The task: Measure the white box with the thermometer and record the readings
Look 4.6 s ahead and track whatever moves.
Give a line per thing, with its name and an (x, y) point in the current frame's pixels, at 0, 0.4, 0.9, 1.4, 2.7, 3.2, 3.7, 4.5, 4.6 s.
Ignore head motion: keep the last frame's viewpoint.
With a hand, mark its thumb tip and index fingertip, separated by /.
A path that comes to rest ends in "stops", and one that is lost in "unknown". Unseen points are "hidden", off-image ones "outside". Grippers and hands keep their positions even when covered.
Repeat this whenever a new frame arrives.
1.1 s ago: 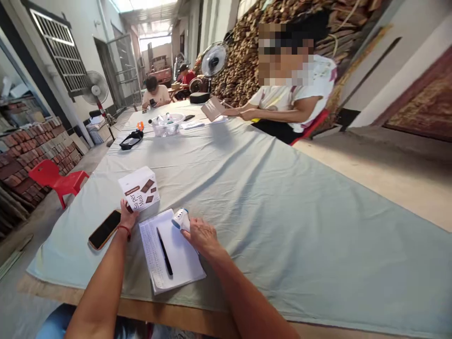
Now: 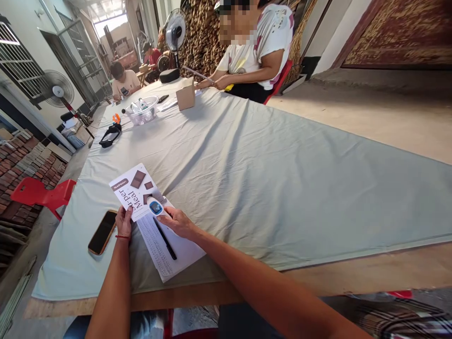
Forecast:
white and blue infrared thermometer: (157, 207) (157, 208) (164, 207) (178, 207) (187, 218) stops
black pen: (165, 239) (165, 239) (165, 239) (165, 239) (180, 233) (181, 240) stops
left hand: (131, 207)/(131, 206) (138, 209)/(133, 205) (138, 207)/(124, 201) (140, 217)/(130, 211) (172, 260)/(165, 245) stops
right hand: (156, 216)/(159, 219) (157, 217)/(157, 217) (160, 212)/(161, 212) (178, 215)/(182, 205) (169, 240)/(169, 238) (171, 243)/(174, 245) stops

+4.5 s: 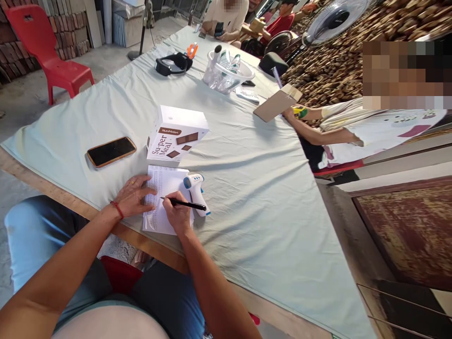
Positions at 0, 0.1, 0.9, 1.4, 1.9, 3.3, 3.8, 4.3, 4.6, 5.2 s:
white Super Meal box: (177, 135) (177, 135) (177, 135) (177, 135) (177, 121) (187, 124) (180, 124) (181, 120) stops
white and blue infrared thermometer: (196, 192) (196, 192) (196, 192) (196, 192) (190, 176) (195, 166) (205, 173) (205, 184) (204, 175) (225, 192)
black pen: (185, 203) (187, 204) (186, 203) (166, 199) (157, 187) (157, 187) (157, 187) (160, 184) (213, 189) (202, 190)
white paper notepad: (166, 201) (166, 201) (166, 201) (166, 201) (166, 201) (166, 201) (166, 201) (166, 201) (169, 192) (176, 186)
left hand: (153, 208)/(156, 195) (153, 208)/(156, 195) (153, 208)/(155, 194) (150, 191)/(149, 171) (160, 146)/(151, 128) (165, 148)/(155, 132) (155, 160)/(145, 153) (149, 168)/(149, 165) (157, 160)/(156, 159) (168, 157)/(161, 155)
right hand: (167, 199)/(168, 202) (167, 198)/(168, 202) (168, 198)/(168, 202) (177, 193)/(167, 183) (185, 183)/(188, 179) (191, 175)/(190, 170) (183, 185)/(186, 174) (172, 189)/(166, 188) (202, 184)/(201, 177) (192, 182)/(198, 179)

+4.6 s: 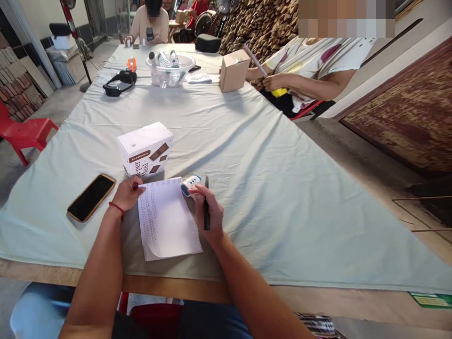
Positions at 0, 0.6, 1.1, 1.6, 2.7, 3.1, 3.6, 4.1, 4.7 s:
white and blue infrared thermometer: (194, 187) (222, 194) stops
black pen: (207, 203) (198, 204) (201, 200) (205, 197) (197, 204) (195, 205) stops
white paper notepad: (168, 218) (173, 209) (176, 206) (178, 205) stops
left hand: (143, 190)/(141, 189) (151, 182)/(145, 183) (146, 180)/(141, 179) (157, 216)/(157, 189) (160, 213)/(158, 189) (159, 205)/(157, 189) stops
right hand: (196, 198)/(191, 191) (186, 197)/(191, 192) (190, 194)/(193, 191) (195, 198)/(194, 187) (178, 200)/(176, 205) (175, 206)/(175, 207) stops

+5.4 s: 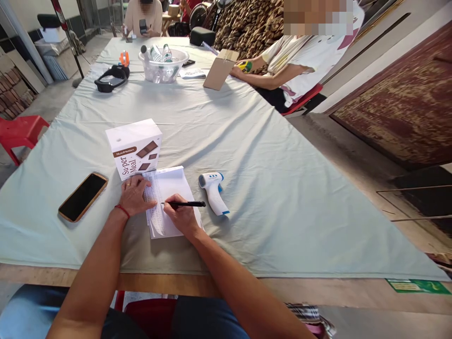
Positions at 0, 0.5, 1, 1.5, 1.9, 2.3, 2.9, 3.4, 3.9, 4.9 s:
white Super Meal box: (134, 148) (134, 148) (134, 148) (134, 148) (134, 148) (134, 147) (130, 148) (115, 144) (140, 155) (140, 159)
white and blue infrared thermometer: (213, 191) (213, 191) (213, 191) (213, 191) (213, 191) (213, 191) (213, 191) (213, 191) (211, 183) (165, 185)
black pen: (185, 203) (186, 204) (184, 204) (186, 204) (186, 205) (189, 205) (184, 207) (185, 209) (180, 221) (180, 221)
left hand: (153, 203)/(150, 187) (153, 203)/(150, 187) (153, 203)/(150, 187) (154, 203)/(150, 187) (151, 195)/(147, 189) (131, 171)/(113, 161) (131, 170)/(115, 161) (117, 168)/(114, 165) (131, 172)/(126, 165) (133, 172)/(129, 167)
right hand: (167, 205)/(166, 206) (167, 204)/(167, 206) (167, 204)/(168, 206) (169, 203)/(170, 206) (170, 203)/(170, 206) (181, 197)/(171, 187) (178, 199)/(169, 193) (177, 200)/(168, 194) (204, 193)/(214, 182) (163, 195)/(163, 203)

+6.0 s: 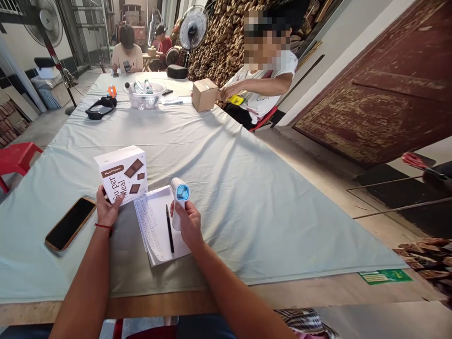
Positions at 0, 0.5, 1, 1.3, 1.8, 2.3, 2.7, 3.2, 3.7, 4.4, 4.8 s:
white and blue infrared thermometer: (179, 195) (181, 193) (191, 205) stops
black pen: (169, 229) (169, 229) (171, 230) (165, 220) (187, 217) (177, 228) (175, 228) stops
left hand: (124, 194)/(109, 184) (122, 194)/(103, 182) (122, 196)/(115, 191) (150, 219)/(148, 210) (151, 226)/(149, 209) stops
right hand: (175, 203)/(174, 208) (176, 202)/(181, 197) (167, 216)/(166, 209) (169, 213)/(166, 203) (165, 216)/(165, 216) (160, 227)/(162, 230) (159, 228)/(162, 231) (160, 227)/(163, 231) stops

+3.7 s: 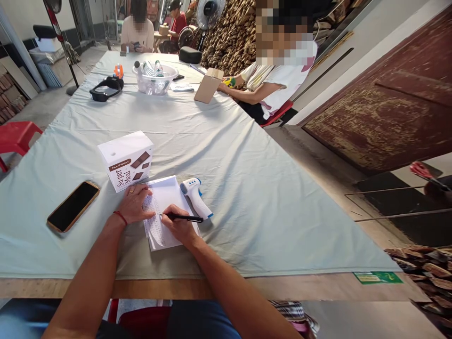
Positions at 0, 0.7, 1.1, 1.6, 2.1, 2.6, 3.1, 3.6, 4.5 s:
white Super Meal box: (126, 160) (126, 160) (126, 160) (124, 157) (119, 159) (129, 166) (131, 168) (133, 169) (113, 156)
white and blue infrared thermometer: (196, 197) (196, 197) (196, 197) (196, 197) (192, 187) (166, 189) (166, 188) (164, 191) (181, 182)
black pen: (184, 218) (183, 217) (184, 218) (172, 217) (187, 217) stops
left hand: (152, 214)/(151, 197) (152, 214)/(152, 197) (152, 214)/(151, 197) (121, 181)/(110, 183) (127, 178)/(109, 167) (130, 178)/(121, 174) (133, 180)/(122, 176) (134, 180)/(124, 177) (123, 177)/(98, 168)
right hand: (164, 216)/(166, 220) (165, 216)/(167, 219) (166, 214)/(167, 218) (173, 206)/(162, 197) (187, 200)/(194, 189) (165, 204)/(157, 199) (166, 201)/(159, 205) (164, 204)/(155, 200) (176, 194)/(180, 186)

